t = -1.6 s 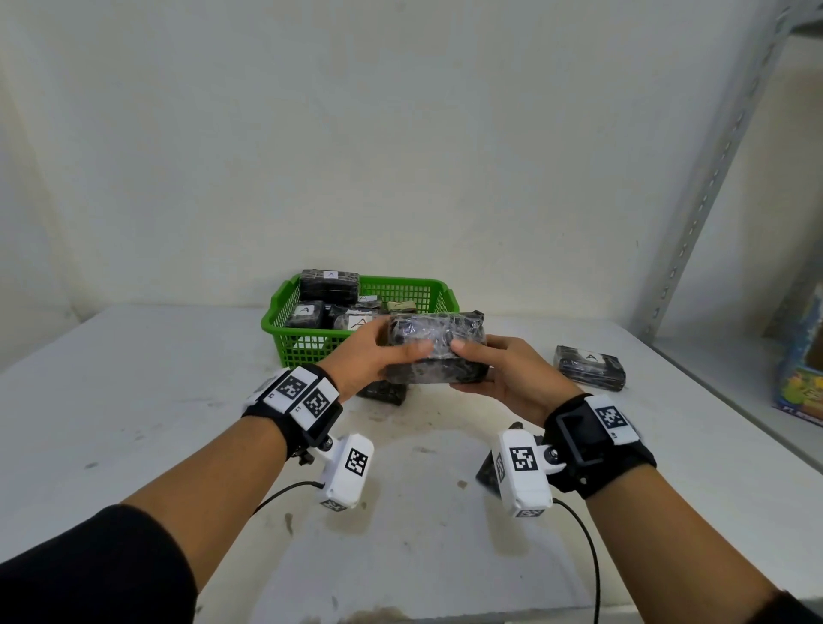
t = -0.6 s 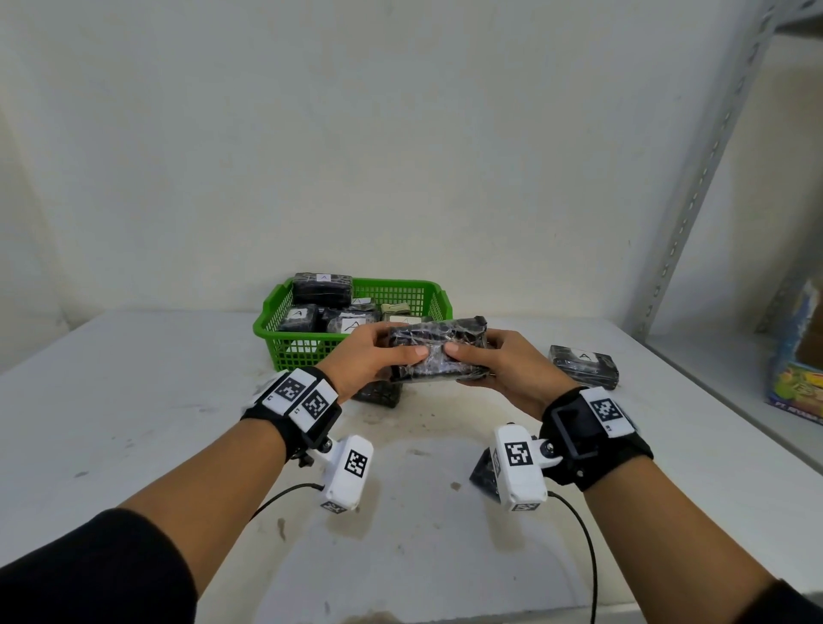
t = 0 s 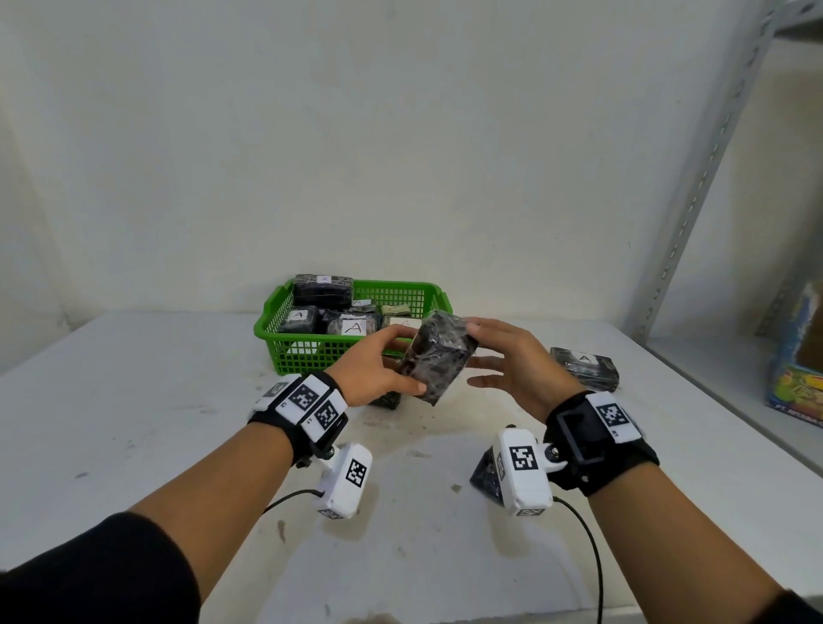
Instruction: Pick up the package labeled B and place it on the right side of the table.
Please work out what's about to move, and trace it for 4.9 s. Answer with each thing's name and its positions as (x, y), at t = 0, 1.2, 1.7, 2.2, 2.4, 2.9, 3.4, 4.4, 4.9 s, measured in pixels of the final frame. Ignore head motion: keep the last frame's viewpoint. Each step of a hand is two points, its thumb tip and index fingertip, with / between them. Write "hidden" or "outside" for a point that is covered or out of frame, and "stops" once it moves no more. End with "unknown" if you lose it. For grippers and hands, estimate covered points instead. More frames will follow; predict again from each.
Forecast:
black wrapped package labeled B: (438, 356) (440, 355) (439, 357) (432, 359) (434, 363) (448, 354) (447, 353) (543, 352) (678, 384)
left hand: (427, 388)/(424, 335) (439, 345)/(448, 354) (442, 371)/(419, 316) (430, 344)/(418, 318) (440, 360)/(429, 311) (445, 318)/(450, 341) (449, 321)/(451, 337) (558, 316)/(540, 357) (692, 343)/(653, 386)
right hand: (467, 323)/(454, 330) (443, 349)/(434, 351) (458, 312)/(439, 343) (444, 345)/(435, 353) (454, 314)/(436, 354) (454, 329)/(444, 350) (457, 326)/(444, 345) (560, 336)/(542, 348) (694, 359)/(681, 379)

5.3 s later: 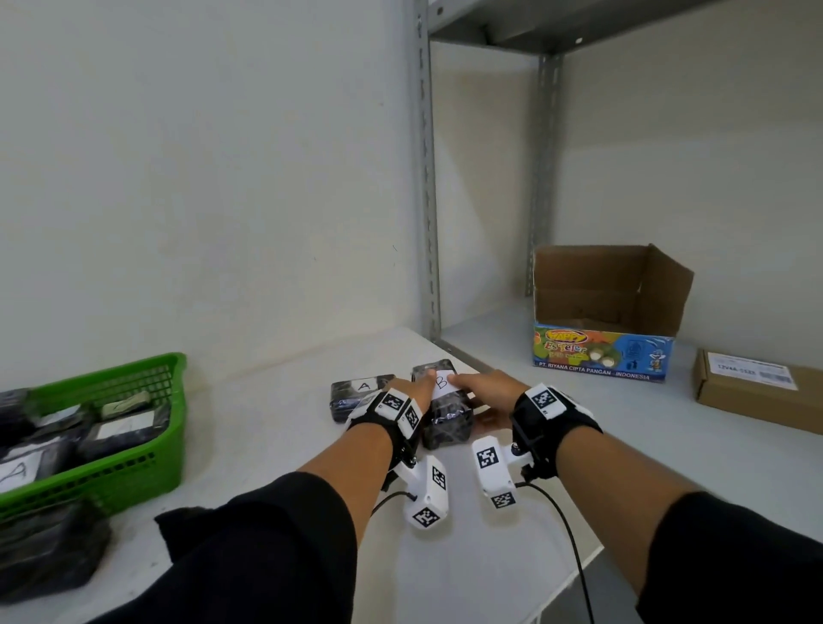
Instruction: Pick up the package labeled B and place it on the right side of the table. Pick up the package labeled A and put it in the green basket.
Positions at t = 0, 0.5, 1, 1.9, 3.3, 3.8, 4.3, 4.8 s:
black wrapped package with red A label: (49, 551) (49, 551) (49, 551) (49, 551) outside outside outside outside
left hand: (431, 368)/(404, 392) (433, 376)/(408, 393) (405, 366)/(392, 384) outside outside outside outside outside
right hand: (446, 381)/(450, 395) (450, 387)/(453, 397) (449, 364)/(464, 346) outside/(53, 448) outside outside/(28, 477) outside/(9, 493) outside/(4, 505)

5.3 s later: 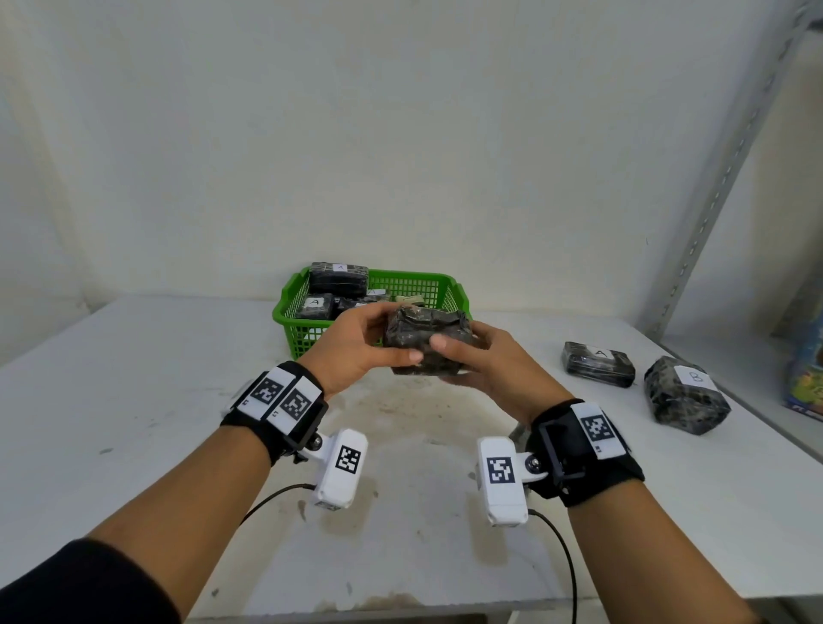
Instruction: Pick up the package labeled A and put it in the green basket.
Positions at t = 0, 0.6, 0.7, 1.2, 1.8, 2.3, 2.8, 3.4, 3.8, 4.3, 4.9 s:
black wrapped package with red A label: (428, 341) (434, 353) (435, 353) (427, 330) (430, 348) (432, 351) (427, 345) (434, 365) (426, 358) (439, 338) (432, 346)
left hand: (419, 359)/(418, 314) (426, 351)/(431, 334) (425, 351)/(426, 331) (415, 348)/(415, 309) (421, 344)/(418, 323) (428, 352)/(420, 321) (422, 377)/(419, 314) (426, 354)/(428, 347) (417, 358)/(418, 328) (426, 371)/(416, 318) (425, 343)/(432, 344)
right hand: (437, 335)/(429, 330) (435, 346)/(441, 341) (436, 348)/(441, 342) (432, 362)/(446, 329) (441, 351)/(437, 339) (434, 359)/(439, 334) (443, 339)/(433, 349) (436, 344)/(437, 344) (434, 358)/(442, 326) (442, 333)/(422, 343) (436, 335)/(424, 346)

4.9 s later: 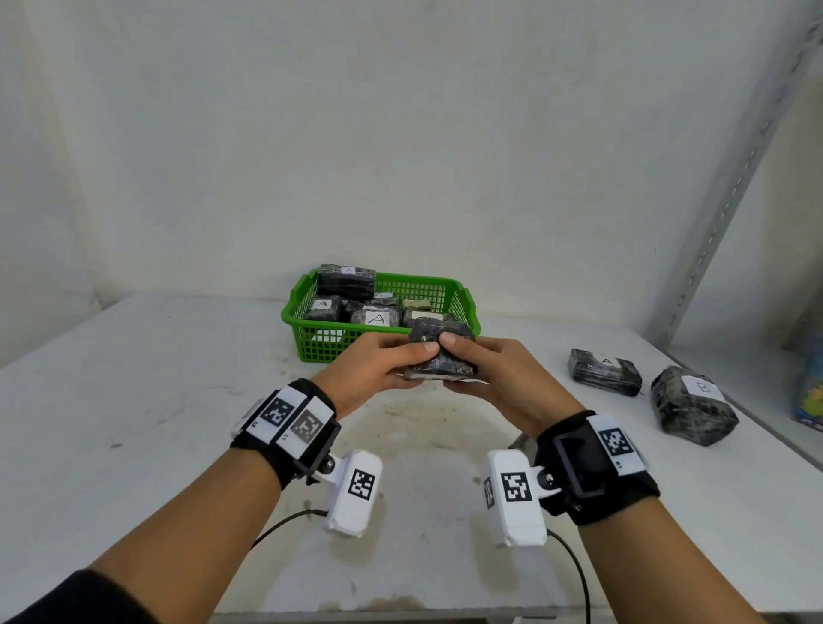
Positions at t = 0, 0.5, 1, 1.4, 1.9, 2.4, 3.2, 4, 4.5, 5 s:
black wrapped package with red A label: (441, 350) (438, 349) (441, 351) (437, 356) (437, 353) (435, 356) (447, 349) (417, 303) (409, 274) (395, 284)
left hand: (434, 347)/(440, 348) (432, 357)/(437, 346) (441, 357)/(430, 316) (438, 374)/(433, 319) (438, 346)/(437, 333) (434, 365)/(425, 322) (440, 337)/(443, 334) (396, 262)/(392, 279) (331, 260)/(327, 266) (322, 261)/(324, 260)
right hand: (445, 339)/(432, 350) (446, 353)/(434, 349) (447, 356)/(450, 341) (448, 339)/(433, 350) (443, 348)/(434, 345) (449, 366)/(447, 331) (470, 337)/(451, 342) (433, 286)/(428, 293) (423, 265)/(426, 271) (405, 282)/(407, 287)

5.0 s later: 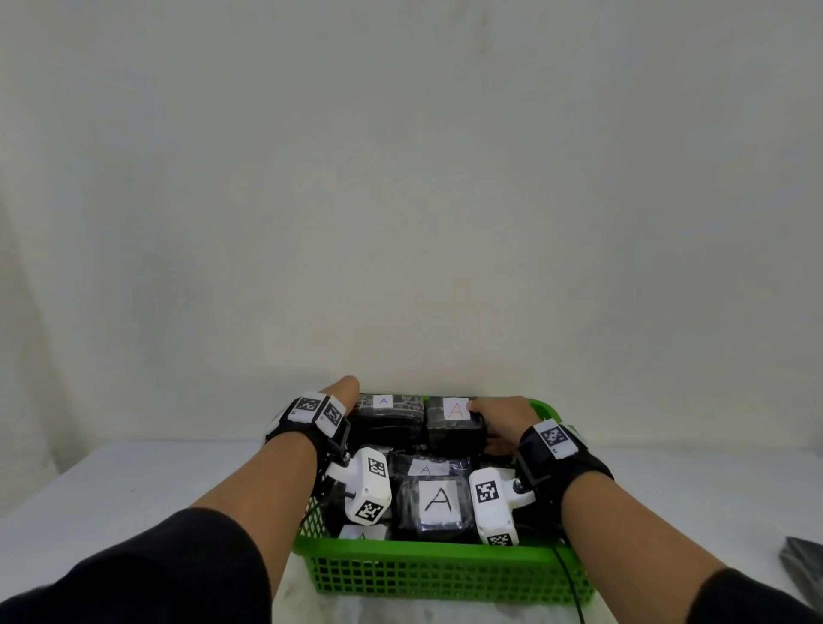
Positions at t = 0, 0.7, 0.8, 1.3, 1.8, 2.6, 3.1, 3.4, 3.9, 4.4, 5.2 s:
flat black wrapped package labeled A: outside outside outside outside outside outside outside outside (574, 614) (541, 593) (541, 618)
left hand: (348, 392)/(351, 395) (327, 404)/(336, 411) (327, 407)/(336, 413) (336, 367)/(336, 380) (450, 351)/(425, 311) outside outside outside (546, 605)/(540, 575) (505, 580)/(505, 555) (503, 608)/(507, 569)
right hand: (470, 414)/(474, 423) (462, 411)/(478, 431) (462, 412)/(477, 431) (479, 342)/(490, 345) (511, 391)/(539, 314) outside outside outside (574, 598)/(564, 546) (542, 595)/(525, 555) (548, 586)/(540, 573)

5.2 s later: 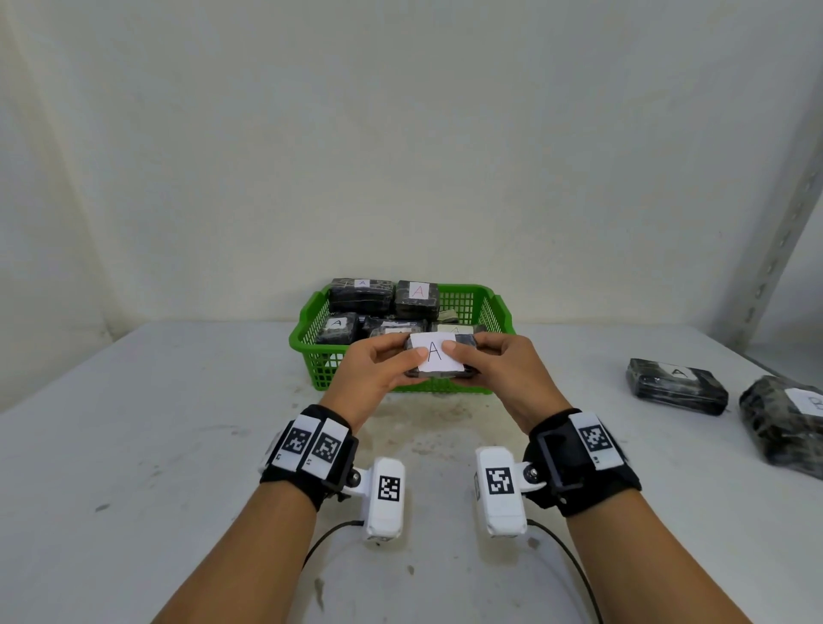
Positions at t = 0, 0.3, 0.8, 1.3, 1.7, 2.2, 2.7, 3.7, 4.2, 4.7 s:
flat black wrapped package labeled A: (441, 354) (439, 355) (438, 354) (445, 372) (449, 379) (450, 371) (446, 364) (448, 354) stops
left hand: (421, 353)/(427, 339) (419, 354)/(425, 342) (418, 356)/(421, 334) (434, 391)/(435, 345) (437, 402)/(440, 351) (439, 396)/(440, 346) (435, 386)/(435, 338) (439, 384)/(432, 338) (436, 382)/(436, 341) (432, 376)/(430, 334)
right hand: (448, 344)/(449, 347) (434, 356)/(437, 344) (447, 343)/(440, 345) (450, 353)/(440, 354) (449, 372)/(446, 360) (451, 368)/(441, 357) (459, 358)/(448, 354) (455, 356)/(445, 345) (450, 347)/(443, 353) (449, 351)/(438, 351)

